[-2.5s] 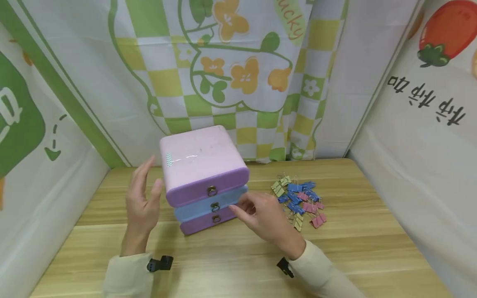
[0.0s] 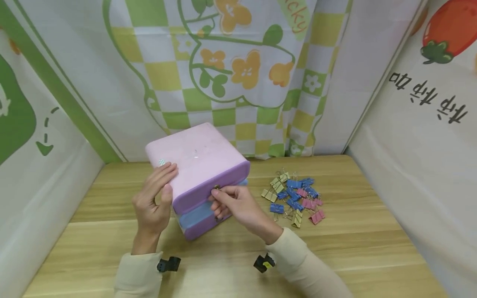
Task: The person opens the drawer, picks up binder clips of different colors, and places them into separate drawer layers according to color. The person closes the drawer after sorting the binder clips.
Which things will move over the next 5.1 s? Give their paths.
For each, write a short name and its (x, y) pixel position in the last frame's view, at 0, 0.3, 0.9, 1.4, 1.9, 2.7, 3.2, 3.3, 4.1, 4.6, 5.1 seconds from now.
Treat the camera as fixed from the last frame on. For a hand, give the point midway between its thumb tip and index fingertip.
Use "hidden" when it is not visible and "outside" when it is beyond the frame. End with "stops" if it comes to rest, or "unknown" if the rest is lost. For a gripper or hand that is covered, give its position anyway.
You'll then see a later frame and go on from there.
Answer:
purple drawer with metal pull: (212, 185) (212, 186) (214, 189) (216, 194) (219, 198) (222, 203) stops
right hand: (206, 196) (207, 193) (210, 197) (215, 205) (221, 213) (227, 222) (227, 226) (228, 227) (244, 230) (277, 213) (284, 211)

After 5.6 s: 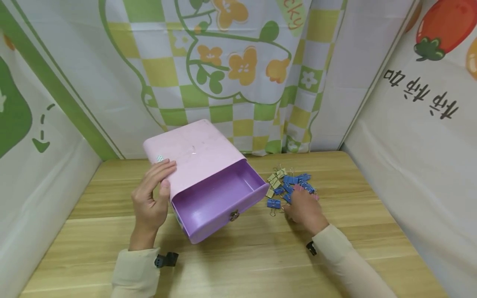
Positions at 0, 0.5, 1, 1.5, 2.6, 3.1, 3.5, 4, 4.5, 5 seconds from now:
yellow binder clip: hidden (293, 213) (294, 216) (290, 199) (277, 173) (262, 168) (242, 171) (222, 181) (208, 194) (198, 210)
right hand: (282, 210) (290, 210) (292, 211) (286, 199) (274, 173) (261, 167) (241, 171) (222, 178) (209, 189) (198, 201)

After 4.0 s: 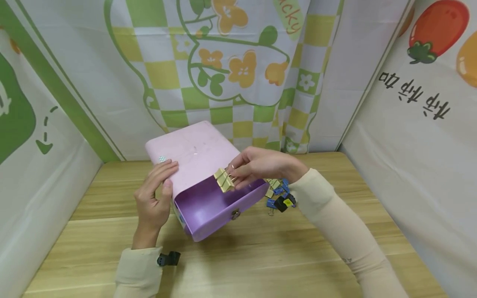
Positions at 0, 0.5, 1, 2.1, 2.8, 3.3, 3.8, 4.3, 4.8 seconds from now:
yellow binder clip: (224, 180) (209, 193) (200, 209) (197, 217) stops
right hand: (224, 177) (211, 189) (200, 200) (198, 211) (214, 201) (227, 181) (248, 161) (262, 162) (264, 173)

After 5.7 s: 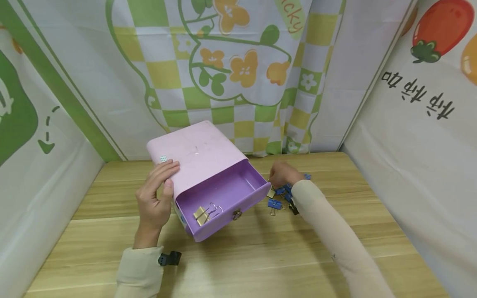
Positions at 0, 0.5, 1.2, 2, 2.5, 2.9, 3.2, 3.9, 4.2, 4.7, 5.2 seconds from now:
yellow binder clip: (271, 193) (270, 194) (267, 194) (266, 177) (271, 173) (272, 177) (271, 172) (264, 157) (256, 159) (234, 180) (220, 200)
right hand: (265, 184) (263, 187) (260, 183) (264, 173) (270, 168) (270, 171) (270, 167) (266, 150) (258, 150) (236, 169) (220, 186)

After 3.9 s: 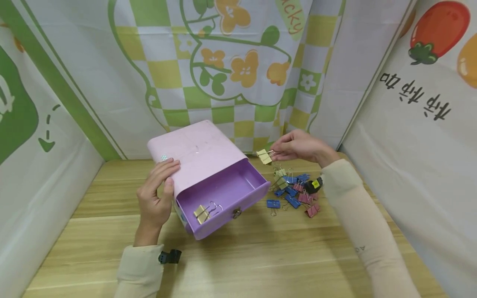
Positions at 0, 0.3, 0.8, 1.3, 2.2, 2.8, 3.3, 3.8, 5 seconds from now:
yellow binder clip: (264, 156) (256, 158) (234, 179) (220, 198) (208, 209) stops
right hand: (265, 150) (258, 149) (236, 168) (220, 184) (210, 197) (209, 201) (221, 179) (247, 157) (281, 174)

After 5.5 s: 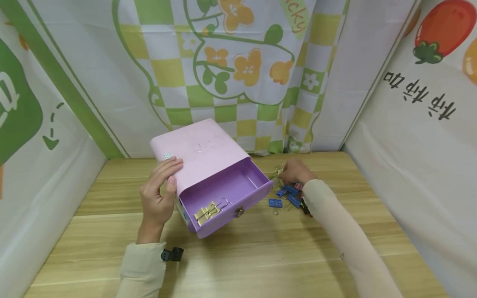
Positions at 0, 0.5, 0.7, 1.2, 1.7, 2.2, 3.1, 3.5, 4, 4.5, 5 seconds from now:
yellow binder clip: (276, 176) (275, 182) hidden hidden hidden (273, 187) (267, 154) (261, 150) (251, 162) (235, 181) (228, 194)
right hand: (276, 178) (260, 169) (256, 174) (257, 175) (265, 176) (267, 177) (268, 154) (265, 148) (253, 154) (239, 169) (229, 179)

